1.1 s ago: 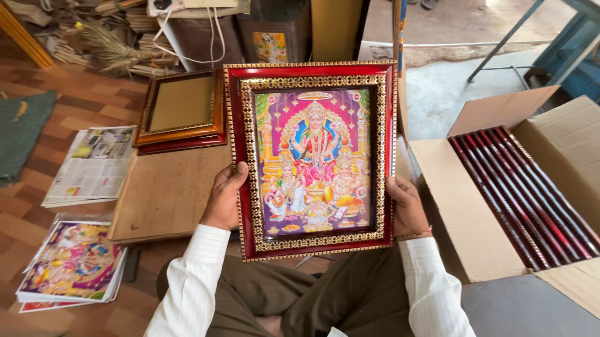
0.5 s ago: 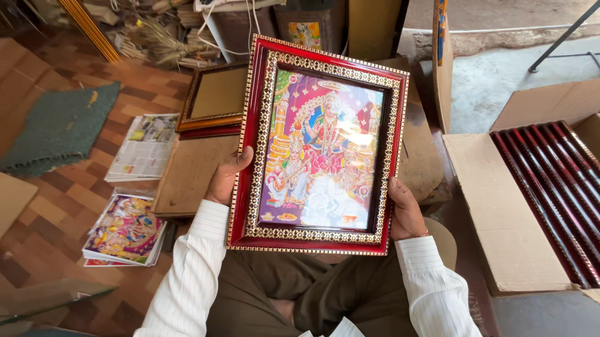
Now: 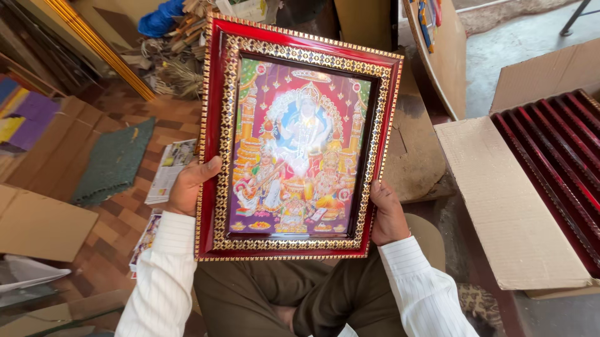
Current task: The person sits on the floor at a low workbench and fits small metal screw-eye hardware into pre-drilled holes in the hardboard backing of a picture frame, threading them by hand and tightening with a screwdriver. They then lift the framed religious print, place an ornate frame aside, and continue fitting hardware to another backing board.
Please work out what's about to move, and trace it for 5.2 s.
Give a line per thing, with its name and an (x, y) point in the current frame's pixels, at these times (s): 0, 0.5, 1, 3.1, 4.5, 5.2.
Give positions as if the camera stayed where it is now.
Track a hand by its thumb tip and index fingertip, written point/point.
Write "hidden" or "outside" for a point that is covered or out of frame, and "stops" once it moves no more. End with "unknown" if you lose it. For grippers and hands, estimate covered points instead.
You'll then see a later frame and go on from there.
red and gold framed deity print: (298, 145) (307, 142) (396, 94) outside outside hidden
left hand: (215, 159)/(235, 150) (237, 146)/(252, 134) (234, 99)/(267, 76) unknown
right hand: (376, 179)/(360, 176) (379, 184)/(361, 175) (485, 155)/(465, 137) outside outside (371, 161)/(372, 150)

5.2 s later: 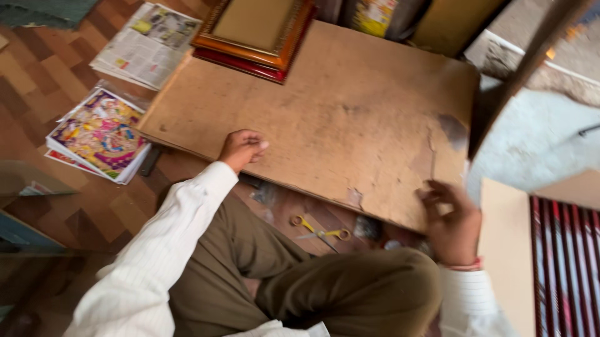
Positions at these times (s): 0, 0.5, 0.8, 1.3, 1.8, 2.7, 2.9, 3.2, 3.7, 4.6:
orange-brown ornate frame with hardboard backing: (253, 21) (253, 21) (254, 25) (247, 45) outside (319, 149) (316, 154) (317, 155) (315, 149) (310, 137)
left hand: (265, 142)/(262, 137) (244, 74)/(254, 46) (250, 69)/(262, 51) (244, 84)/(249, 78) outside (270, 135)/(266, 128) (269, 142)/(262, 130) (267, 136)/(261, 128) unknown
right hand: (423, 195)/(430, 184) (360, 183)/(366, 180) (371, 184)/(378, 183) (367, 182)/(372, 182) (372, 170)/(377, 164) (375, 201)/(385, 200) (347, 214)/(349, 212) (320, 248)/(322, 234) (321, 258)/(324, 253) (304, 134)/(303, 133)

